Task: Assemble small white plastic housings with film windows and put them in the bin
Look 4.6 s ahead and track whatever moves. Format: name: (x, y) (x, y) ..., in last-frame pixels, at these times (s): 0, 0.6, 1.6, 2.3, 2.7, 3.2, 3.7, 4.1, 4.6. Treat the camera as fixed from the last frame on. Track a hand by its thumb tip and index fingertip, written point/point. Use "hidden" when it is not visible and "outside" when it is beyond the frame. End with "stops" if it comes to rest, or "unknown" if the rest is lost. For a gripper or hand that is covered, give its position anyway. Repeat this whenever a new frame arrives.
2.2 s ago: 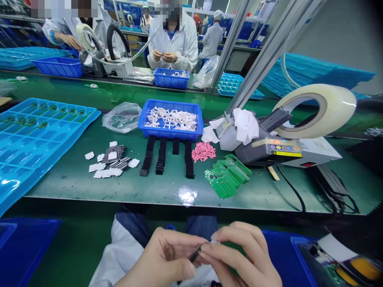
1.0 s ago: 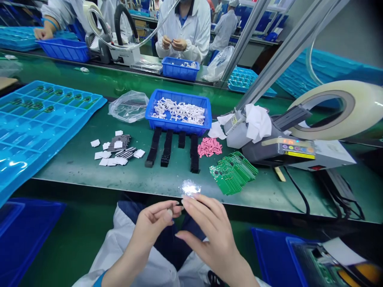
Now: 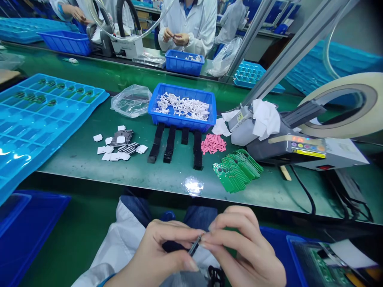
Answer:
small dark glass window: (194, 246) (193, 244) (182, 241) (207, 172) (225, 170) (218, 204) (188, 234) (172, 235) (127, 209)
white plastic housing frame: hidden hidden hidden hidden (196, 119) (204, 225) (186, 234) (172, 236) (128, 210)
left hand: (203, 268)/(204, 236) (204, 261)/(202, 232) (176, 238)/(195, 206) (184, 106)/(182, 103) (193, 118)/(196, 119) (212, 240)/(190, 234) (175, 239)/(192, 215) (158, 238)/(181, 218) (121, 215)/(134, 195)
right hand: (208, 232)/(205, 242) (204, 224)/(201, 235) (190, 264)/(178, 231) (209, 175)/(209, 168) (224, 177)/(224, 168) (229, 219)/(214, 197) (194, 255)/(193, 221) (174, 267)/(178, 211) (126, 216)/(135, 199)

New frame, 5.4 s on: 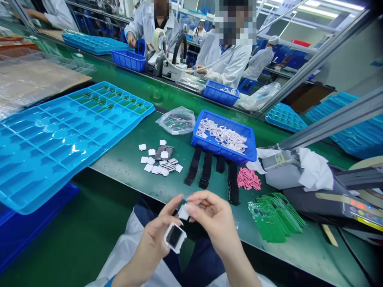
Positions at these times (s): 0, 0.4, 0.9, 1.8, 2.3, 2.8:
small dark glass window: (174, 237) (202, 278) outside outside (214, 269) outside
white plastic housing frame: (175, 238) (202, 279) outside outside (215, 271) outside
white square backing sheet: (184, 212) (203, 242) (215, 251) (240, 268) (227, 255) outside
left hand: (172, 240)/(182, 225) outside/(206, 263) outside/(214, 271) outside (206, 255)/(216, 255) outside
right hand: (185, 201)/(185, 200) (203, 233)/(207, 222) (229, 252)/(218, 245) (243, 274)/(243, 280) (240, 235)/(238, 234) outside

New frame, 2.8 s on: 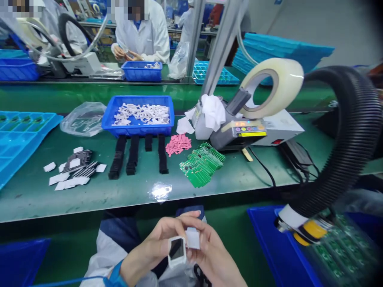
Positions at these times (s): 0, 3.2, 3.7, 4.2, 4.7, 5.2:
white plastic housing frame: (177, 251) (144, 250) (146, 246) (145, 225) (134, 233) (131, 234)
white square backing sheet: (193, 238) (146, 251) (149, 246) (145, 224) (134, 232) (131, 233)
pink rubber strip: hidden hidden hidden hidden (176, 152) (132, 239)
left hand: (170, 247)/(184, 244) (134, 261)/(146, 231) (134, 257)/(145, 227) (137, 223)/(147, 210) (125, 229)/(138, 217) (123, 228)/(137, 217)

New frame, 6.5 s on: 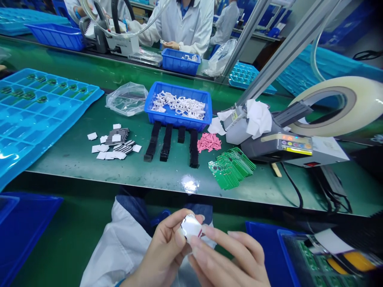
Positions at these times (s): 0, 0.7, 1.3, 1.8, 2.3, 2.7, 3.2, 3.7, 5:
small dark glass window: hidden hidden (306, 262) (304, 258) (263, 232) (254, 226) (247, 227) (246, 231) hidden
white plastic housing frame: (191, 229) (229, 254) (306, 262) (304, 258) (263, 232) (254, 226) (247, 227) (245, 230) (199, 232)
white square backing sheet: (191, 228) (229, 250) hidden hidden hidden hidden hidden hidden (199, 231)
pink rubber strip: (200, 234) hidden hidden hidden hidden hidden hidden hidden (201, 243)
left hand: (186, 231)/(191, 215) (221, 276)/(230, 258) (304, 250)/(317, 267) (296, 243)/(310, 260) (253, 221)/(268, 225) (249, 215)/(255, 215) (249, 217)/(253, 217) (245, 220)/(249, 219) (204, 225)/(200, 215)
right hand: (198, 249)/(193, 251) (239, 263)/(239, 246) (365, 209)/(351, 204) (293, 157)/(290, 159) outside (262, 238)/(257, 243) (249, 230)/(250, 235) (245, 233)/(250, 232) (225, 187)/(230, 182)

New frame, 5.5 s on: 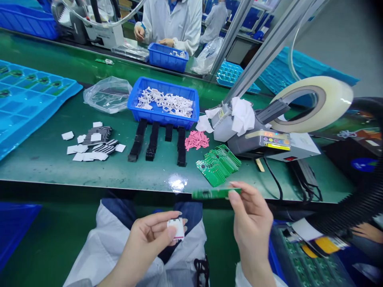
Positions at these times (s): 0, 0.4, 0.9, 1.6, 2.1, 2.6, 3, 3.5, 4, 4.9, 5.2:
white plastic housing frame: (175, 229) (180, 234) (180, 238) (180, 235) hidden hidden hidden hidden hidden hidden hidden
green circuit board: (215, 194) (188, 235) (187, 236) (190, 230) (136, 132) (124, 57) (84, 57) stops
small dark glass window: hidden hidden hidden hidden hidden (183, 161) (184, 162) (177, 211) (183, 237) (154, 205) (154, 206)
left hand: (181, 224)/(180, 213) (198, 241)/(196, 219) (197, 251)/(198, 228) (191, 239)/(193, 215) (142, 146)/(141, 145) (120, 47)/(120, 51) (138, 98)/(139, 94) (173, 209)/(187, 203) (180, 246)/(194, 224) (149, 197)/(158, 192) (154, 201)/(160, 192)
right hand: (226, 192)/(224, 186) (188, 209)/(185, 205) (187, 209)/(183, 206) (192, 209)/(185, 209) (194, 168)/(189, 166) (195, 167)/(190, 166) (183, 164)/(187, 163) (183, 198)/(181, 205) (196, 227)/(192, 233) (183, 182)/(182, 182) (178, 201)/(172, 188)

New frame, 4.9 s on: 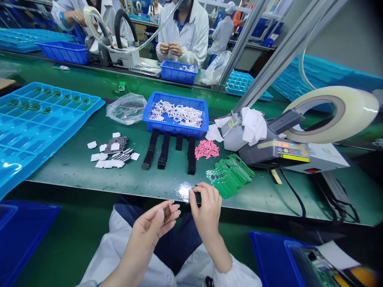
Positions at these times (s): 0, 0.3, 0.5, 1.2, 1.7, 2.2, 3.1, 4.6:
small dark glass window: (167, 213) (167, 214) (173, 226) (185, 244) (185, 247) (186, 249) (173, 218) (203, 179)
left hand: (163, 205)/(170, 201) (167, 209)/(172, 200) (176, 220)/(179, 202) (186, 253)/(198, 234) (188, 259)/(197, 232) (194, 262)/(199, 235) (174, 224)/(172, 186) (181, 108)/(183, 112)
right hand: (194, 192)/(193, 191) (189, 210)/(184, 197) (182, 226)/(175, 219) (197, 234)/(193, 245) (199, 231)/(196, 241) (202, 230)/(196, 242) (185, 217)/(179, 203) (201, 183)/(202, 176)

